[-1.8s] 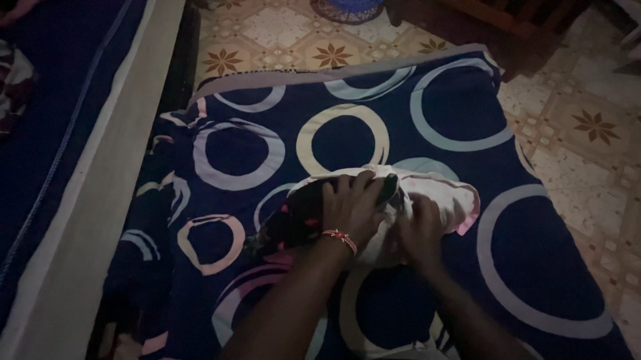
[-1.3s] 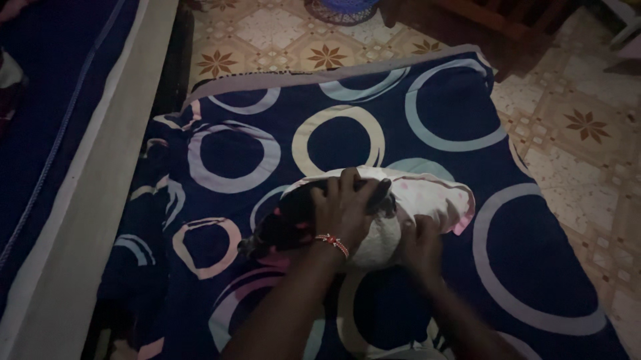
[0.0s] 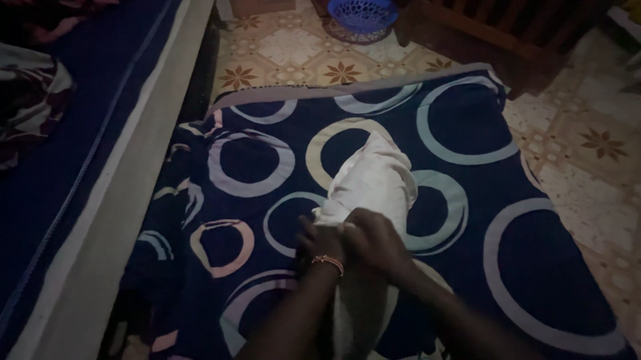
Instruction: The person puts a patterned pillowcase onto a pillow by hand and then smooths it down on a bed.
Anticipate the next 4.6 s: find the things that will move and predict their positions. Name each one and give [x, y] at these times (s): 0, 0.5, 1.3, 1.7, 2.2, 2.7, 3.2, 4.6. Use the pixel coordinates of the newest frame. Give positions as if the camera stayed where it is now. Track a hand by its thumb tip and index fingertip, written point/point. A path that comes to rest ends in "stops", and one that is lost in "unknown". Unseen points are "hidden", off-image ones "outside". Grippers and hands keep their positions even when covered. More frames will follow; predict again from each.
white pillowcase with pink dots: [371, 182] [367, 194] [332, 170] [338, 179] [338, 180] [333, 179] [339, 183] [357, 195]
beige and dark floral pillow: [363, 245] [359, 248] [337, 227] [349, 241] [336, 242] [329, 234] [333, 233] [364, 242]
left hand: [344, 226]/[327, 214] [346, 200]/[338, 197] [295, 187]/[269, 190] [355, 308]/[349, 217] [334, 294]/[348, 239] [301, 277]/[332, 225] [312, 270]/[335, 218] [355, 270]/[350, 241]
right hand: [344, 226]/[347, 231] [364, 263]/[365, 243] [342, 208]/[345, 183] [352, 217]/[356, 188] [348, 216]/[344, 196] [360, 218]/[364, 207] [363, 214]/[364, 214] [363, 258]/[364, 244]

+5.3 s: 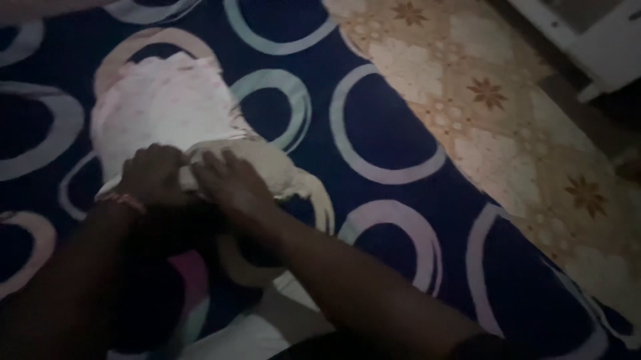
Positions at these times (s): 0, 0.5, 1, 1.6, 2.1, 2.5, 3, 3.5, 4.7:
white pillowcase with pink dots: [162, 108] [161, 117] [129, 149] [95, 162] [97, 141] [97, 144] [82, 171] [91, 176] [81, 145]
beige and dark floral pillow: [190, 165] [208, 179] [179, 203] [163, 223] [143, 220] [151, 223] [146, 236] [149, 224] [127, 208]
left hand: [195, 192]/[181, 166] [194, 186]/[197, 166] [209, 182]/[209, 186] [196, 214]/[201, 198] [100, 202]/[94, 192] [77, 203]/[60, 210] [138, 228]/[136, 220] [146, 261]/[149, 250] [52, 233]/[31, 217]
right hand: [205, 195]/[195, 165] [222, 208]/[204, 182] [214, 215]/[211, 205] [209, 233]/[191, 212] [175, 230]/[146, 197] [166, 241]/[120, 214] [163, 264]/[144, 251] [148, 237]/[144, 212] [99, 287]/[43, 257]

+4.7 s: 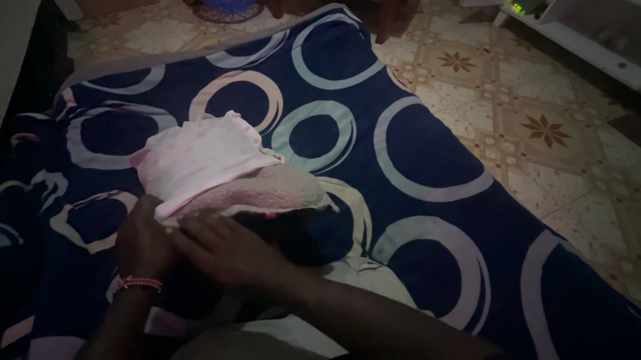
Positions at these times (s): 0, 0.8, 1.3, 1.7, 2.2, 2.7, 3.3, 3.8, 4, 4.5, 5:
white pillowcase with pink dots: [202, 160] [206, 166] [208, 174] [209, 171] [215, 170] [205, 180] [209, 183] [212, 187] [197, 196] [183, 192] [188, 211]
beige and dark floral pillow: [230, 205] [237, 206] [238, 207] [247, 204] [246, 209] [240, 212] [239, 213] [234, 212] [217, 215] [198, 214] [193, 227]
left hand: [172, 223]/[162, 208] [207, 232]/[204, 223] [225, 251]/[221, 244] [239, 248]/[215, 231] [236, 239]/[206, 226] [241, 225]/[218, 207] [247, 221]/[238, 213] [263, 229]/[246, 222] [261, 221]/[254, 216] [219, 198]/[214, 205] [267, 228]/[265, 229]
right hand: [202, 263]/[174, 232] [212, 247]/[209, 233] [215, 251]/[211, 218] [234, 239]/[230, 232] [243, 234]/[233, 204] [246, 241]/[231, 212] [258, 236]/[246, 207] [267, 242]/[301, 209] [258, 237]/[274, 215] [227, 260]/[219, 242] [244, 234]/[232, 238]

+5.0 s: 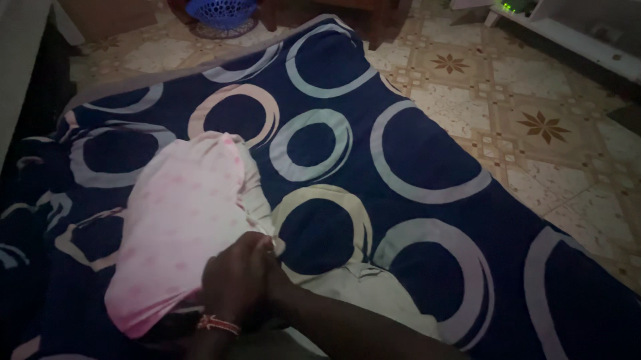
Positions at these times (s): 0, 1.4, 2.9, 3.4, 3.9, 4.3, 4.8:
white pillowcase with pink dots: [188, 225] [221, 195] [218, 180] [202, 190] [219, 181] [218, 183] [214, 155]
beige and dark floral pillow: [195, 242] [228, 222] [223, 200] [211, 210] [226, 197] [224, 201] [220, 180]
left hand: [265, 237]/[264, 239] [222, 255]/[206, 220] [216, 230]/[210, 225] [243, 249]/[230, 245] [203, 282]/[167, 241] [195, 263]/[158, 252] [160, 212]/[154, 208]
right hand: [245, 246]/[234, 252] [259, 212]/[253, 201] [219, 227]/[211, 198] [216, 222]/[200, 196] [233, 231]/[220, 189] [253, 222]/[236, 177] [276, 188]/[261, 155]

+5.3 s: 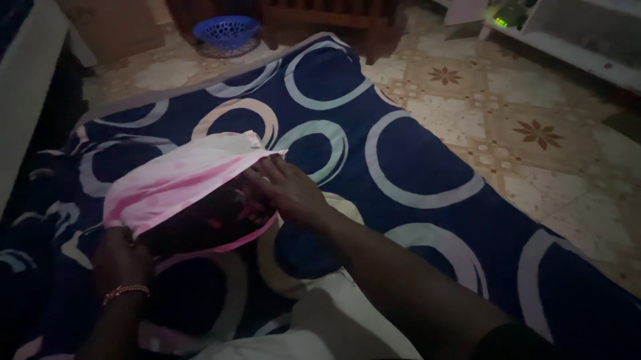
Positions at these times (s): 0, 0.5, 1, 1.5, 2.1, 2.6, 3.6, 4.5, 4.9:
white pillowcase with pink dots: [188, 185] [187, 182] [186, 172] [244, 191] [238, 197] [238, 199] [194, 213] [198, 220] [179, 221]
beige and dark floral pillow: [195, 205] [195, 202] [195, 195] [202, 191] [193, 209] [200, 216] [183, 235] [183, 237] [166, 233]
left hand: [138, 240]/[131, 237] [131, 248]/[129, 250] [113, 234]/[108, 230] [84, 238]/[95, 240] [208, 210]/[122, 181] [215, 217]/[153, 198] [162, 251]/[109, 251] [106, 227]/[112, 230] [145, 225]/[69, 197]
right hand: [266, 193]/[244, 166] [265, 196]/[253, 169] [277, 159]/[271, 137] [218, 84]/[214, 78] [211, 190]/[223, 159] [219, 182]/[224, 185] [166, 267]/[146, 247] [192, 283]/[189, 276] [217, 258]/[199, 230]

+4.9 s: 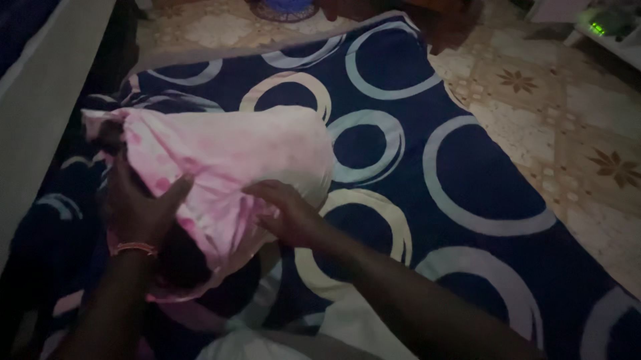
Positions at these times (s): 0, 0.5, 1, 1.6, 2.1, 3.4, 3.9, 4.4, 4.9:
white pillowcase with pink dots: [225, 180] [219, 172] [228, 143] [270, 104] [274, 97] [273, 90] [275, 95] [262, 48] [249, 80]
beige and dark floral pillow: [212, 190] [210, 176] [224, 145] [267, 105] [270, 98] [270, 92] [273, 96] [261, 49] [249, 81]
left hand: [193, 179]/[124, 139] [149, 162]/[126, 137] [143, 114]/[133, 113] [293, 143]/[285, 103] [291, 129]/[286, 87] [285, 115]/[241, 81] [251, 123]/[188, 111] [242, 73]/[186, 54] [272, 142]/[244, 119]
right hand: [258, 223]/[244, 193] [291, 175]/[299, 168] [303, 166]/[302, 174] [315, 107]/[317, 108] [301, 132]/[301, 101] [325, 129]/[314, 100] [348, 104]/[378, 99] [344, 76]/[359, 65] [346, 97]/[351, 97]

